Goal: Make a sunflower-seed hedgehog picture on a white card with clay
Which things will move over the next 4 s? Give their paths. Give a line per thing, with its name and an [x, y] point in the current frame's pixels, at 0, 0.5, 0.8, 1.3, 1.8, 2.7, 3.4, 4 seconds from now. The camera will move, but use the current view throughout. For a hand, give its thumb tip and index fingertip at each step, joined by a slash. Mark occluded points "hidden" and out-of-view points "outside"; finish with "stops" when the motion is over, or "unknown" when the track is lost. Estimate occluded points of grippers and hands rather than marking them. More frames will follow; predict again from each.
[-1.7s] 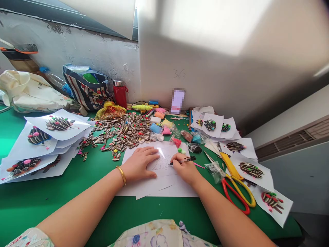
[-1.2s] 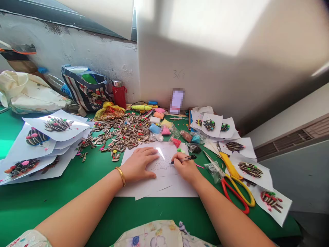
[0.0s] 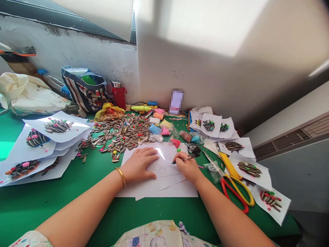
black pen: [184, 159] [183, 160] [184, 159] [185, 158] [184, 159] [190, 156] [181, 165] [186, 173]
right hand: [178, 160]/[175, 162] [175, 162]/[173, 165] [177, 160]/[173, 163] [177, 159]/[175, 162] [177, 160]/[175, 163] [179, 154]/[176, 156] [177, 158]/[171, 153] [184, 159]/[176, 159]

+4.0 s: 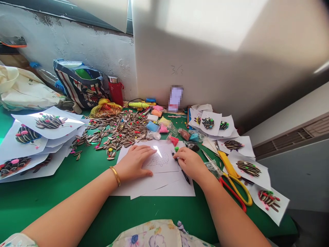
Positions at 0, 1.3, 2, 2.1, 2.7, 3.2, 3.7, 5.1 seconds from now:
black pen: [183, 172] [181, 178] hidden hidden hidden hidden hidden hidden
small clear bag of white clay: [154, 136] [155, 145] [154, 154] [155, 153] [160, 155] [157, 159] [159, 158] [156, 160]
left hand: [152, 174]/[157, 152] [148, 153]/[151, 148] [154, 151]/[153, 150] [154, 149]/[153, 149] [157, 155]/[160, 145] [153, 157]/[156, 150] [152, 158]/[156, 156] [154, 159]/[156, 158]
right hand: [181, 157]/[173, 158] [161, 148]/[162, 145] [160, 158]/[155, 149] [162, 157]/[157, 148] [165, 156]/[160, 150] [160, 164]/[155, 154] [163, 160]/[157, 156] [160, 163]/[154, 162]

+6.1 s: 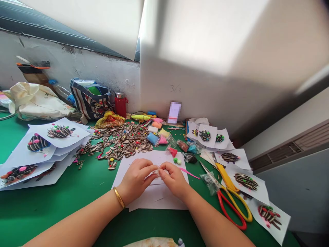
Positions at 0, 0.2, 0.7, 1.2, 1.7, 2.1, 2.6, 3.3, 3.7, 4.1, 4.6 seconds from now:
small clear bag of white clay: [158, 172] [158, 173] [158, 172] [157, 169] [158, 168] [157, 169] [157, 170] [157, 169] [159, 169] [166, 161] [166, 156]
left hand: [156, 173]/[158, 170] [157, 174]/[158, 173] [155, 173]/[158, 168] [155, 170]/[158, 166] [154, 171]/[158, 167] [155, 170]/[156, 170] [155, 170]/[155, 170] [155, 170]/[152, 171] [153, 168]/[154, 165] [150, 162]/[151, 158] [152, 166]/[155, 164]
right hand: [160, 171]/[159, 174] [158, 172]/[159, 176] [160, 171]/[158, 172] [161, 172]/[160, 171] [162, 171]/[159, 170] [160, 172]/[158, 171] [161, 171]/[159, 169] [161, 172]/[159, 168] [161, 172]/[160, 168] [166, 165]/[165, 162] [167, 162]/[166, 155]

